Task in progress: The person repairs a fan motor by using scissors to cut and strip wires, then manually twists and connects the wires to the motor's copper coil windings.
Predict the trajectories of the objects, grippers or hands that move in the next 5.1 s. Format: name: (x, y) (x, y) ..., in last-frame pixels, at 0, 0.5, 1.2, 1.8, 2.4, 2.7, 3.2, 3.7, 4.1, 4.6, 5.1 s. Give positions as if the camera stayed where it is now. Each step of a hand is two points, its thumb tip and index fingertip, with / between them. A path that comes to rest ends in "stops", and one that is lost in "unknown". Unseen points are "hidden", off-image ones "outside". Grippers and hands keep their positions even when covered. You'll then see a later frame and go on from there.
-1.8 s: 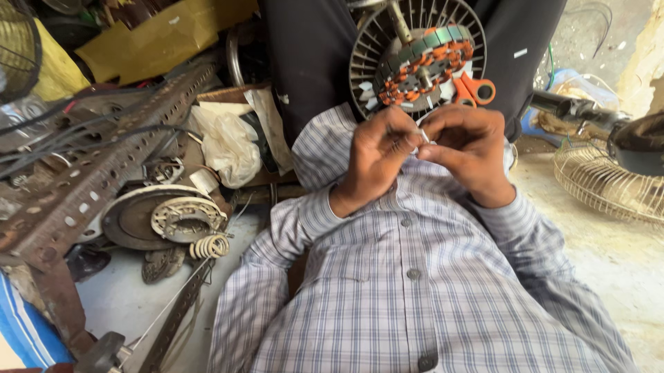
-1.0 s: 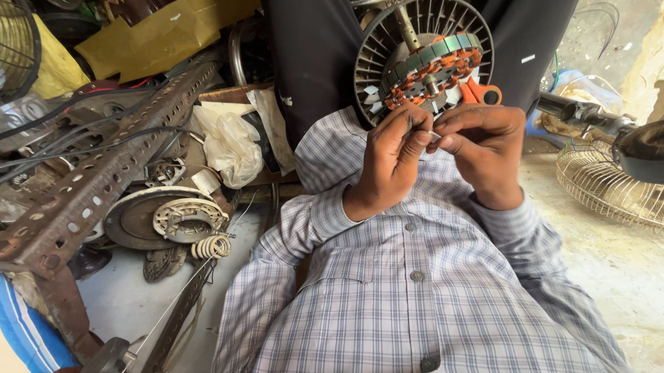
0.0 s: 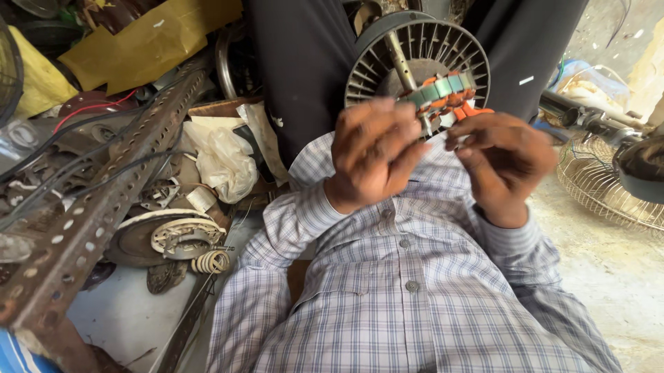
green stator with copper coils and shaft: (431, 96) (423, 96) (419, 103) (420, 106) (418, 105) (418, 104) (409, 100) (409, 98) (410, 98) (403, 96) (402, 95)
small white insulation paper piece: (456, 146) (439, 105) (418, 101) (413, 100) (405, 101) (407, 102) hidden hidden hidden (461, 91) hidden
left hand: (426, 145)/(413, 121) (406, 120)/(401, 109) (421, 128)/(421, 114) (420, 136)/(420, 118) (419, 133)/(419, 117) (415, 129)/(418, 112) (414, 107)/(404, 46) (410, 107)/(403, 54) (414, 111)/(407, 60) (418, 112)/(399, 59) (430, 98)/(400, 44)
right hand: (462, 148)/(470, 146) (446, 95)/(453, 104) (420, 99)/(431, 94) (422, 94)/(420, 95) (412, 95)/(411, 94) (416, 94)/(413, 95) (420, 102)/(408, 104) (418, 104)/(411, 103) (420, 99)/(413, 97) (472, 86)/(478, 87) (457, 83)/(453, 85)

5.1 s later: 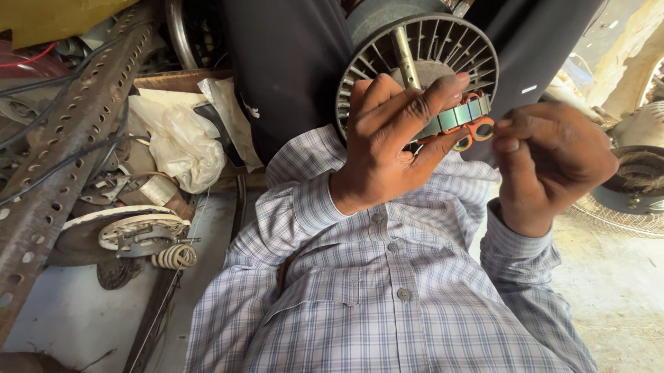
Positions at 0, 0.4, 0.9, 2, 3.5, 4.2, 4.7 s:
green stator with copper coils and shaft: (436, 118) (440, 116) (446, 121) (453, 126) (446, 114) (443, 116) (442, 135)
small white insulation paper piece: hidden hidden hidden hidden (453, 132) (451, 135) (446, 153)
left hand: (472, 131)/(460, 72) (478, 136)/(471, 88) (475, 186)/(479, 179) (455, 213)/(440, 193) (444, 138)/(442, 122) (437, 139)/(438, 115) (439, 163)/(430, 124)
right hand: (507, 118)/(501, 119) (563, 119)/(536, 97) (626, 218)/(542, 132) (529, 129)/(538, 123) (461, 122)/(465, 129) (452, 135)/(456, 132) (460, 153)/(479, 139)

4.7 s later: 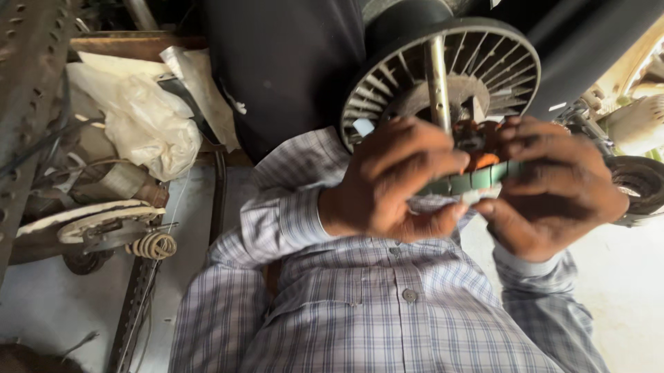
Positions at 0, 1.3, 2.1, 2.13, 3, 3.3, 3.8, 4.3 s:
green stator with copper coils and shaft: (467, 171) (493, 140) stops
small white insulation paper piece: (363, 126) (399, 109) (436, 180) (437, 181) (451, 198) (444, 198) (452, 217) (458, 208)
left hand: (464, 210)/(458, 164) (401, 146)/(403, 129) (454, 232)/(441, 219) (454, 234)/(442, 220) (469, 258)/(468, 240) (467, 253)/(461, 242) (474, 280)/(471, 259) (479, 272)/(466, 255)
right hand: (487, 199)/(509, 182) (458, 188)/(472, 185) (455, 205)/(456, 196) (455, 206)/(456, 197) (474, 225)/(466, 213) (461, 221)/(459, 212) (467, 247)/(478, 250) (473, 248)/(478, 239)

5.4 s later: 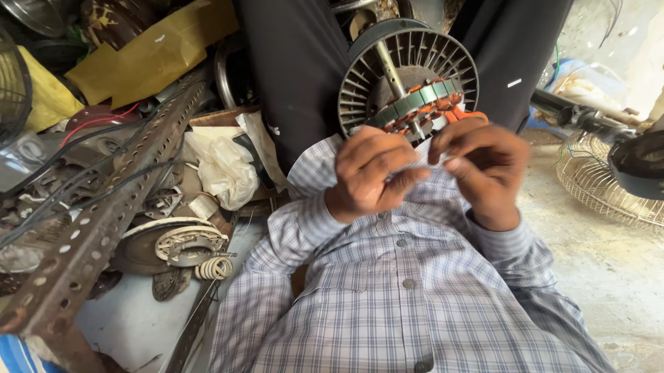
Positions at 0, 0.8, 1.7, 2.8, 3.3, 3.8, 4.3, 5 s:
green stator with copper coils and shaft: (415, 107) (418, 115) (420, 113) (418, 114) (421, 117) (396, 144) (417, 142) (429, 126)
small white insulation paper piece: (440, 161) (426, 113) (422, 113) (421, 116) (423, 118) (449, 143) (475, 169) (452, 145)
left hand: (431, 169)/(417, 146) (418, 132)/(415, 124) (421, 136)/(421, 121) (417, 140)/(420, 123) (414, 147)/(418, 130) (438, 217)/(406, 167) (416, 162)/(410, 141) (425, 153)/(425, 115)
right hand: (445, 160)/(455, 155) (427, 116)/(431, 114) (429, 113)/(434, 108) (434, 112)/(428, 114) (434, 114)/(435, 116) (442, 180)/(451, 176) (483, 167)/(494, 168) (464, 136)/(464, 144)

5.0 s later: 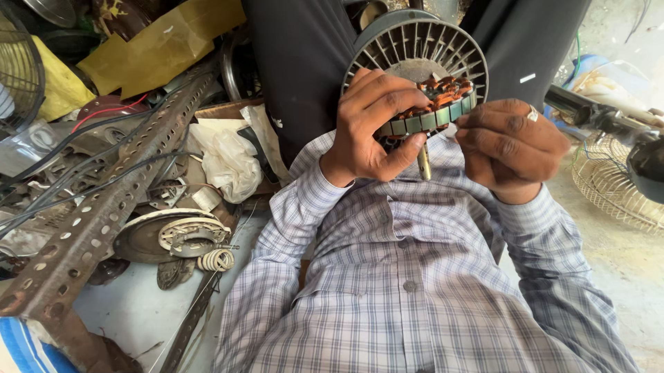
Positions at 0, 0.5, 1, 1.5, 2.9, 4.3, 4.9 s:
green stator with copper coils and shaft: (427, 111) (425, 102) (424, 101) (425, 102) (425, 101) (410, 88) (406, 89)
small white insulation paper piece: (450, 130) (444, 120) (455, 123) (444, 121) (464, 121) (429, 106) (422, 110)
left hand: (422, 135)/(422, 98) (421, 126)/(422, 90) (423, 118)/(427, 88) (426, 119)/(428, 89) (423, 119)/(427, 92) (409, 108)/(406, 83) (407, 105)/(405, 87)
right hand: (462, 120)/(462, 128) (451, 111)/(453, 117) (460, 109)/(464, 117) (453, 110)/(460, 118) (472, 115)/(478, 113) (436, 100)/(443, 107) (427, 104)/(433, 108)

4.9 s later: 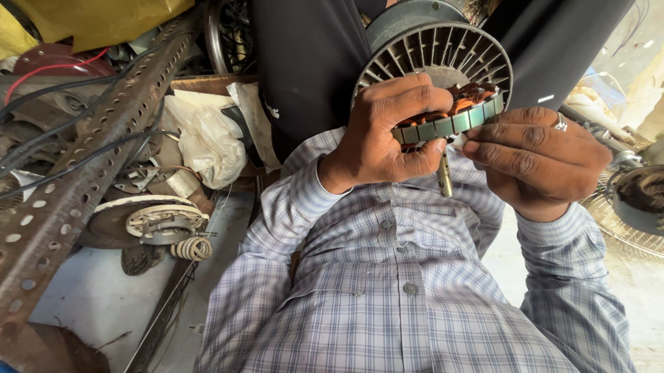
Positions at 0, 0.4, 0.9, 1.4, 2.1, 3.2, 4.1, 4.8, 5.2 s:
green stator with copper coils and shaft: (446, 116) (445, 116) (441, 119) (441, 117) (432, 110) (424, 110) (438, 116) (461, 146) (432, 162)
small white insulation paper piece: (460, 141) (453, 137) (451, 138) (445, 143) (439, 148) hidden hidden hidden hidden
left hand: (445, 134)/(446, 113) (442, 133)/(447, 115) (441, 132)/(443, 113) (436, 133)/(441, 115) (431, 151)/(429, 114) (436, 145)/(431, 120) (444, 164)/(433, 126) (476, 168)/(467, 118) (436, 184)/(411, 145)
right hand: (466, 135)/(473, 142) (463, 134)/(463, 136) (463, 132)/(460, 134) (448, 139)/(449, 134) (452, 158)/(467, 142) (446, 159)/(475, 142) (454, 148)/(488, 122) (505, 165)/(496, 133) outside

